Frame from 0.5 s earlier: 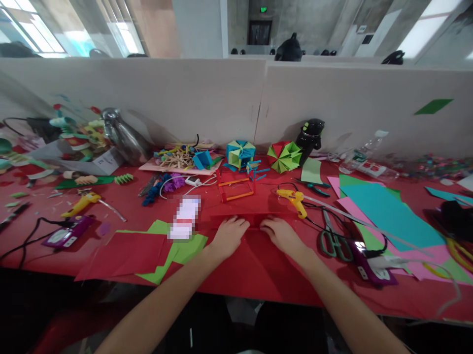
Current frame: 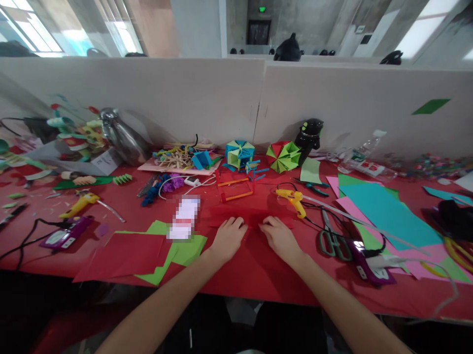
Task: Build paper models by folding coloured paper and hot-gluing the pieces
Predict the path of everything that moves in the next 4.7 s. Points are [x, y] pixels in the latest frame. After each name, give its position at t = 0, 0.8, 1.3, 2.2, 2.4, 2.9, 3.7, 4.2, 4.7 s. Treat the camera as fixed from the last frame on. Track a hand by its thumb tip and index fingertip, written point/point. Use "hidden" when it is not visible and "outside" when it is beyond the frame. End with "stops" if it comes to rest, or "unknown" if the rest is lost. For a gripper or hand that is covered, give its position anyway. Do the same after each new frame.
left hand: [239, 231]/[246, 229] [239, 226]/[245, 225] [241, 225]/[246, 226] [244, 235]/[245, 238] [244, 235]/[247, 237] [245, 247]/[250, 230] [242, 232]/[249, 232] [242, 231]/[246, 233] [236, 232]/[246, 227]
right hand: [266, 229]/[259, 230] [266, 225]/[259, 224] [263, 225]/[260, 227] [263, 237]/[259, 239] [265, 242]/[257, 240] [254, 250]/[252, 230] [258, 233]/[252, 231] [262, 233]/[254, 232] [261, 247]/[255, 229]

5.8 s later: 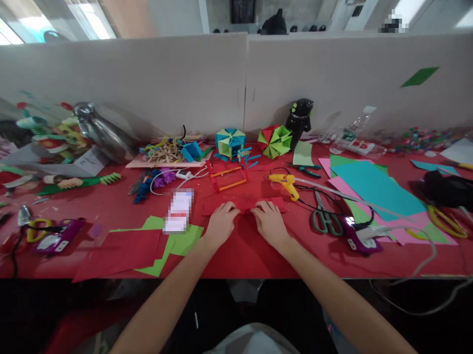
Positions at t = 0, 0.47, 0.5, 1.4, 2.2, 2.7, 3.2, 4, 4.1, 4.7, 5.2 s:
red paper sheet / tube: [245, 206] [245, 205] [245, 205] [246, 203] [247, 201] [246, 199] [251, 205] [256, 159] [256, 155] [250, 162] [252, 188]
left hand: [229, 215]/[240, 213] [236, 218]/[240, 210] [237, 218]/[240, 210] [240, 216]/[241, 206] [241, 214]/[242, 203] [235, 205]/[242, 201] [232, 206]/[239, 204] [257, 169]/[257, 179] [257, 167]/[257, 178] [254, 173]/[259, 173] [258, 182]/[257, 190]
right hand: [258, 215]/[250, 211] [255, 221]/[250, 209] [255, 221]/[250, 210] [255, 213]/[250, 205] [255, 213]/[250, 203] [253, 205]/[249, 198] [269, 200]/[265, 199] [265, 138]/[263, 129] [260, 135]/[259, 129] [252, 136]/[249, 130] [263, 142]/[265, 142]

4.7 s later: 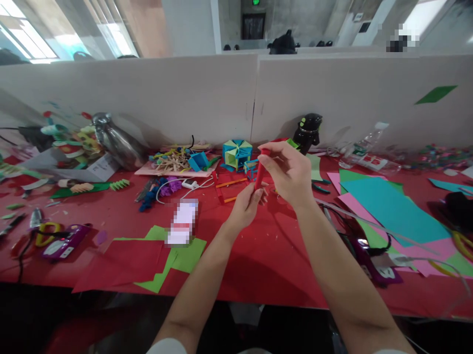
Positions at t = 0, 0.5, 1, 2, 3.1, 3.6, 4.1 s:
red paper sheet / tube: [259, 179] [260, 206] [259, 218] [260, 228] [252, 231] stops
left hand: [262, 190]/[266, 189] [266, 199]/[265, 208] [266, 208]/[265, 216] [255, 227]/[251, 235] [249, 240]/[250, 228] [252, 247]/[255, 230] [253, 253]/[254, 232]
right hand: [263, 156]/[259, 149] [272, 159]/[274, 159] [268, 195]/[266, 192] [267, 233]/[265, 232] [270, 238]/[273, 242] [269, 236]/[272, 239] [287, 203]/[299, 200]

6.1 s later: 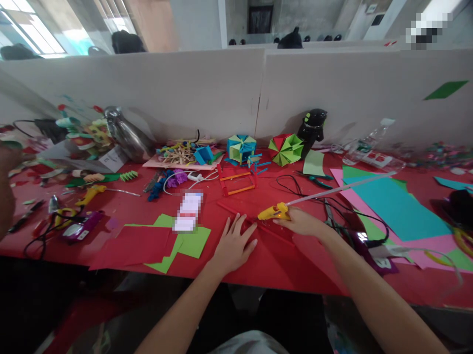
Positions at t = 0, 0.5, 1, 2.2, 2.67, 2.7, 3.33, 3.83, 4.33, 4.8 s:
yellow hot glue gun: hidden [282, 214] hidden [294, 222] [300, 224] [300, 224] [314, 231] [316, 228] [299, 222] [305, 226]

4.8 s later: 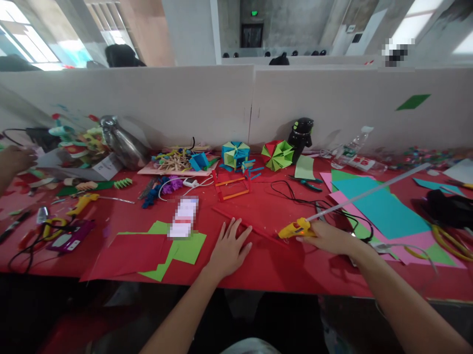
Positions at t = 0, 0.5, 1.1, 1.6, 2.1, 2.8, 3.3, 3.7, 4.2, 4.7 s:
yellow hot glue gun: [298, 228] [310, 231] [244, 200] [239, 201] [234, 201] [243, 205] [253, 210] [263, 214] [280, 195] [282, 187]
right hand: [299, 237]/[302, 239] [312, 240]/[314, 240] [242, 209]/[239, 203] unknown

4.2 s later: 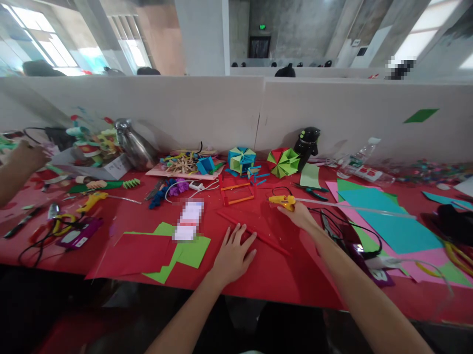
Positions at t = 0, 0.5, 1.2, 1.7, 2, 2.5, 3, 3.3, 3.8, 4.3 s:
right hand: [279, 207]/[283, 207] [282, 200]/[289, 195] [266, 265]/[266, 244] [273, 247]/[268, 238] [260, 222]/[256, 220] [271, 208]/[268, 212] [262, 225]/[257, 228] [262, 226]/[253, 225] [269, 232]/[254, 226] [270, 226]/[259, 216]

